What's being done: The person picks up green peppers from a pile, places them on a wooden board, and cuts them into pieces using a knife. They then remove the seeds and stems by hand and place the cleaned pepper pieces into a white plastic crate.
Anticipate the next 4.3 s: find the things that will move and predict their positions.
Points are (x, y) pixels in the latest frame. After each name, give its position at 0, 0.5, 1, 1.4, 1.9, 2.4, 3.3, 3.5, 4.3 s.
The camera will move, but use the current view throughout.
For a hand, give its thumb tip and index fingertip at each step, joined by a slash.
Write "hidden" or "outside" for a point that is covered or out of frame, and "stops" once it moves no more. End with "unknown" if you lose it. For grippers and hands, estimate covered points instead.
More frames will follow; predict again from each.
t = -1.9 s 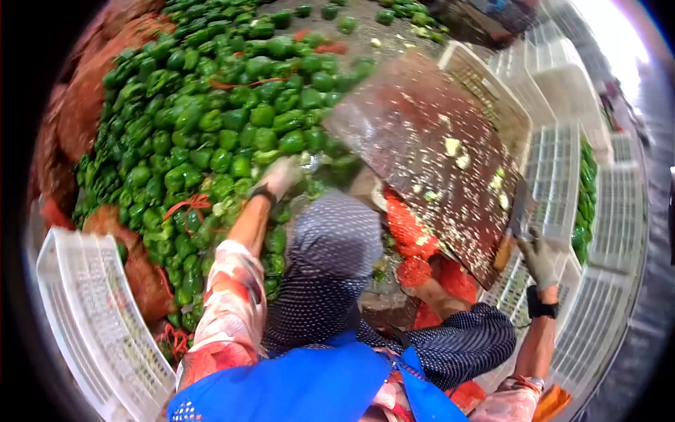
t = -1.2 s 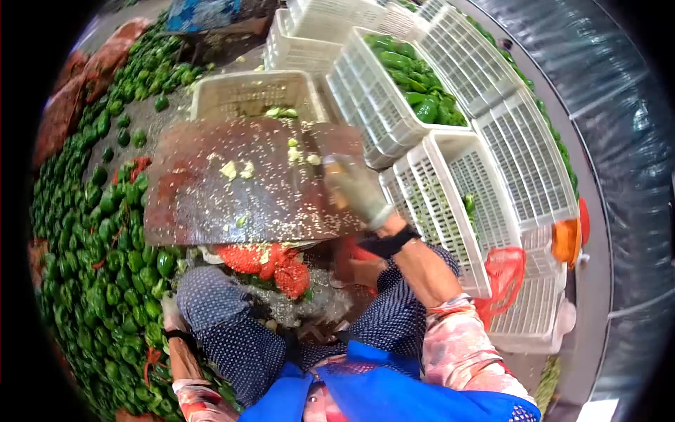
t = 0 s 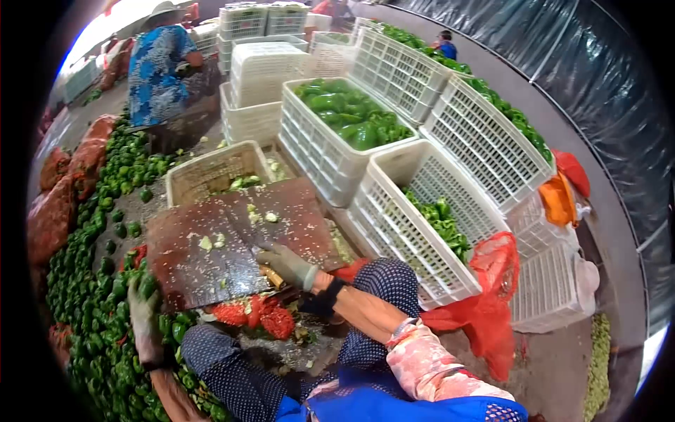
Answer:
cleaver with wooden handle: (254, 256) (228, 275) (210, 278) (206, 261) (216, 278) (231, 265) (229, 271) (221, 274) (214, 275)
green bell pepper: (148, 285) (193, 269) (195, 264) (201, 253) stops
green bell pepper: hidden hidden hidden hidden hidden hidden (172, 345) (200, 283) (200, 260)
left hand: (155, 294)/(144, 276) (196, 283)/(186, 265) (192, 274)/(184, 265) (169, 317)/(164, 313) outside outside (175, 358)/(158, 344) (190, 299)/(177, 276) (184, 279)/(181, 271)
right hand: (256, 256)/(254, 248) (240, 277)/(236, 273) (226, 285)/(223, 271) (232, 277)/(226, 265) (243, 286)/(232, 272) (254, 271)/(250, 263) (248, 278)/(247, 276) (241, 285)/(239, 278) (229, 280)/(230, 273)

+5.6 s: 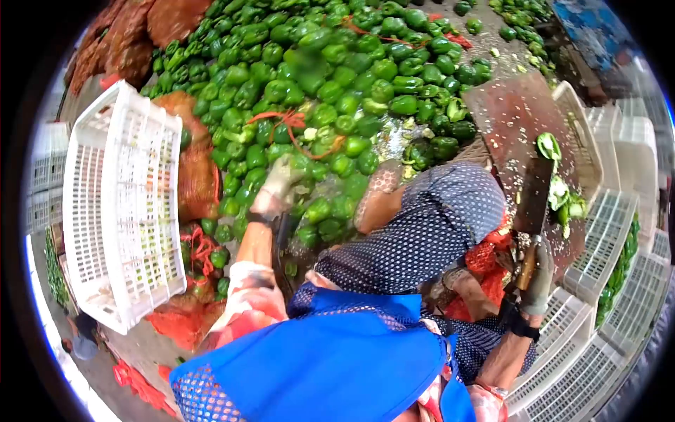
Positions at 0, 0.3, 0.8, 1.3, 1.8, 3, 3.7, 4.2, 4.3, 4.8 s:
cleaver with wooden handle: (533, 213) (540, 216) (566, 209) (556, 196) (537, 205) (541, 214) stops
green bell pepper: hidden (476, 122) (541, 158) (538, 160) hidden hidden hidden hidden hidden hidden
left hand: (308, 171)/(306, 156) (472, 143)/(471, 103) (533, 170)/(537, 149) (522, 147)/(527, 140) (254, 194)/(257, 193) (347, 206)/(346, 196) (346, 216)/(349, 204) (331, 202)/(327, 195) (344, 236)/(343, 224) (298, 141)/(295, 130)
right hand: (539, 248)/(535, 236) (541, 248)/(536, 236) (560, 244)/(560, 230) (559, 228)/(550, 217) (542, 239)/(544, 226) (548, 244)/(542, 236) (546, 242)/(538, 234) (543, 242)/(536, 235) (541, 243)/(533, 240) (545, 243)/(538, 232)

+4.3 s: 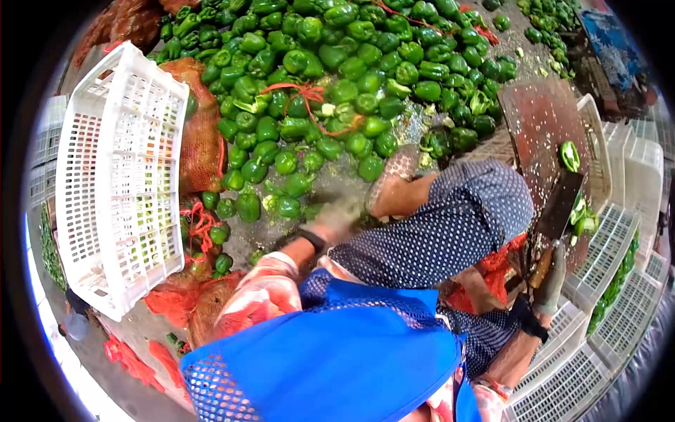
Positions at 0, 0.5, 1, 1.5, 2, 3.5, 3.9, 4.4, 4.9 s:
cleaver with wooden handle: (555, 218) (556, 219) (554, 222) (557, 212) (565, 220) (552, 192) (555, 195) (554, 192) (590, 185)
green bell pepper: hidden hidden outside (405, 17) (549, 155) (576, 182) (576, 182) (576, 182) hidden
green bell pepper: hidden hidden hidden hidden hidden (311, 60) (310, 63) (538, 104) (545, 139)
left hand: (356, 220)/(355, 207) (320, 116)/(317, 103) (354, 18)/(347, 2) (399, 25)/(394, 6) (546, 157)/(556, 136) (305, 44)/(306, 50) (312, 62)/(311, 54) (549, 108)/(547, 96) (545, 125)/(545, 118)
right hand: (555, 249)/(548, 245) (560, 250)/(553, 238) (558, 260)/(551, 252) (554, 247)/(548, 239) (565, 248)/(555, 233) (553, 228)/(552, 218) (558, 230)/(550, 222) (558, 221)/(551, 213) (557, 221)/(570, 209)

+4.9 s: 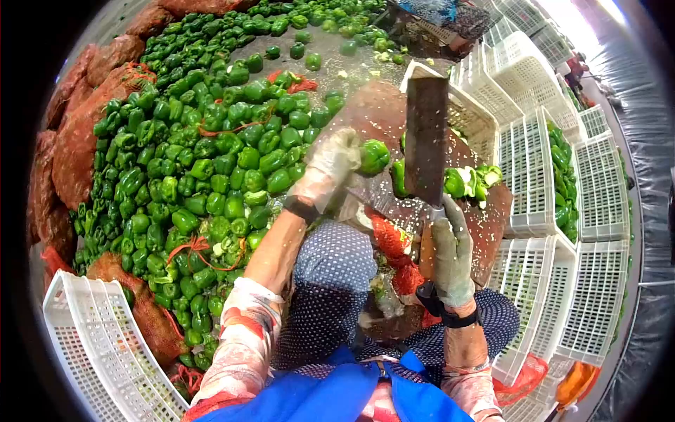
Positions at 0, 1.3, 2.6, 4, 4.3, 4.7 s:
cleaver with wooden handle: (426, 169) (403, 186) (407, 191) (393, 188) (399, 206) (406, 202)
green bell pepper: (372, 157) (424, 171) (424, 171) hidden hidden hidden
green bell pepper: hidden hidden (311, 148) (393, 180) (426, 170) (426, 170)
left hand: (361, 149)/(359, 140) (183, 214)/(183, 214) (301, 159)/(297, 117) (360, 182)/(363, 171) (215, 238)/(214, 229) (195, 239)/(197, 240)
right hand: (413, 231)/(420, 208) (425, 213)/(419, 204) (421, 214)/(420, 202) (427, 225)/(421, 206) (423, 230)/(420, 217) (429, 229)/(429, 217)

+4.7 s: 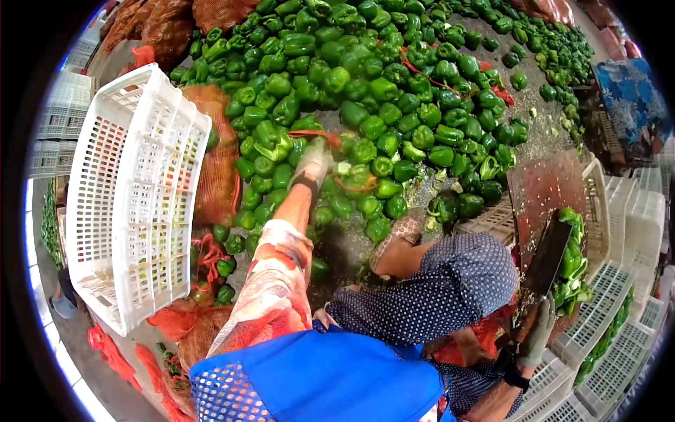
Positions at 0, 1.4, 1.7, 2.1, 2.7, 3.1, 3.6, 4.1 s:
cleaver with wooden handle: (543, 269) (543, 273) (542, 270) (545, 270) (544, 269) (542, 273) (543, 271) (537, 306)
green bell pepper: hidden hidden hidden hidden hidden hidden (351, 118) (515, 176)
red-orange string: (325, 138) (308, 170) (273, 254) hidden hidden hidden hidden hidden
left hand: (327, 141)/(326, 142) (261, 218)/(259, 213) (254, 240)/(249, 237) (305, 155)/(315, 134) (314, 144)/(319, 143) (338, 128)/(338, 127) (351, 126)/(349, 123) (512, 189)/(522, 161)
right hand: (545, 303)/(546, 292) (546, 306)/(543, 295) (546, 304)/(544, 291) (545, 306)/(544, 293) (528, 310)/(537, 296) (537, 305)/(540, 292) (532, 307)/(540, 292) (533, 336)/(528, 322)

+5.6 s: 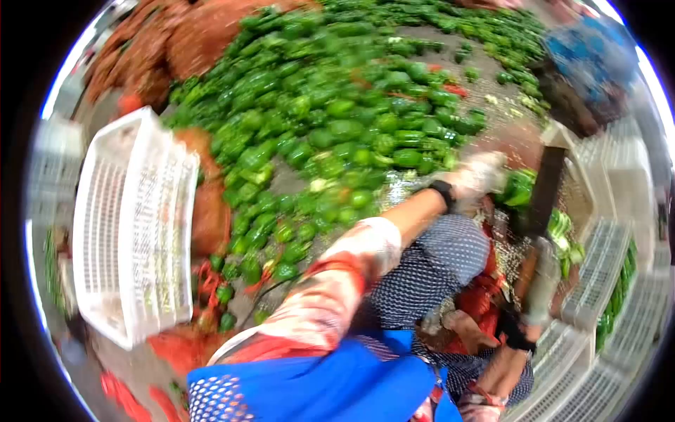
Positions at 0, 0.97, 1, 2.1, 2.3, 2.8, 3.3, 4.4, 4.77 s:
cleaver with wooden handle: (541, 209) (500, 204) (501, 205) (503, 205) (503, 208) (570, 306) (544, 321) (545, 299) (540, 285)
green bell pepper: hidden hidden hidden (287, 154) (305, 147) (582, 225) (550, 295) hidden hidden
left hand: (497, 174)/(499, 166) (275, 180)/(269, 169) (280, 182)/(274, 170) (291, 150)/(292, 148) (307, 148)/(306, 141) (587, 232)/(590, 213) (552, 295)/(554, 284) (263, 219)/(262, 213) (274, 207)/(275, 207)
right hand: (524, 250)/(527, 235) (514, 228)/(508, 221) (515, 230)/(509, 223) (513, 229)/(508, 222) (509, 236)/(506, 227) (559, 329)/(557, 314) (540, 333)/(540, 323) (541, 323)/(541, 312) (537, 323)/(539, 309)

